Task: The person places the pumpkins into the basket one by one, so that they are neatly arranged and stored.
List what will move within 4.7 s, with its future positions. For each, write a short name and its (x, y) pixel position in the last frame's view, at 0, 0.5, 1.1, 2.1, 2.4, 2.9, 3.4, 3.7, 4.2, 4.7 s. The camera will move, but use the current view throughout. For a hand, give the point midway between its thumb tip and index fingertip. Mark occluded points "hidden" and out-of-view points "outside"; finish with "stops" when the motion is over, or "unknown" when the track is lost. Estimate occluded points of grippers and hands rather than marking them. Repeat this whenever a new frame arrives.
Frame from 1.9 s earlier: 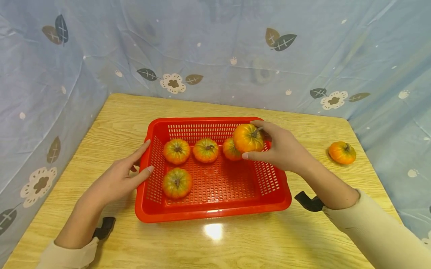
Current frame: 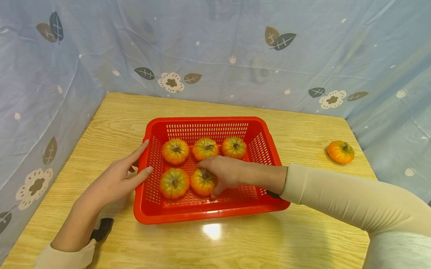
small orange pumpkin: (340, 152) (340, 152) (340, 152) (340, 152) (340, 152) (340, 151) (336, 150) (327, 137) (287, 127) (250, 149)
right hand: (204, 183) (205, 183) (225, 147) (354, 135) (356, 142) (346, 146) (339, 145) (328, 133) (282, 127) (245, 153)

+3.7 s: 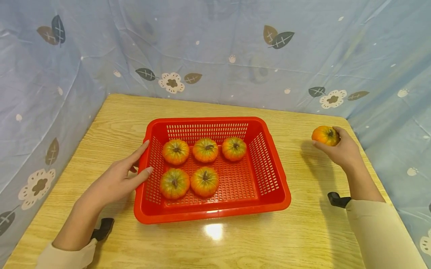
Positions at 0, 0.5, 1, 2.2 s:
small orange pumpkin: (325, 137) (284, 127) (248, 150) (234, 183)
right hand: (328, 133) (281, 127) (245, 154) (232, 189)

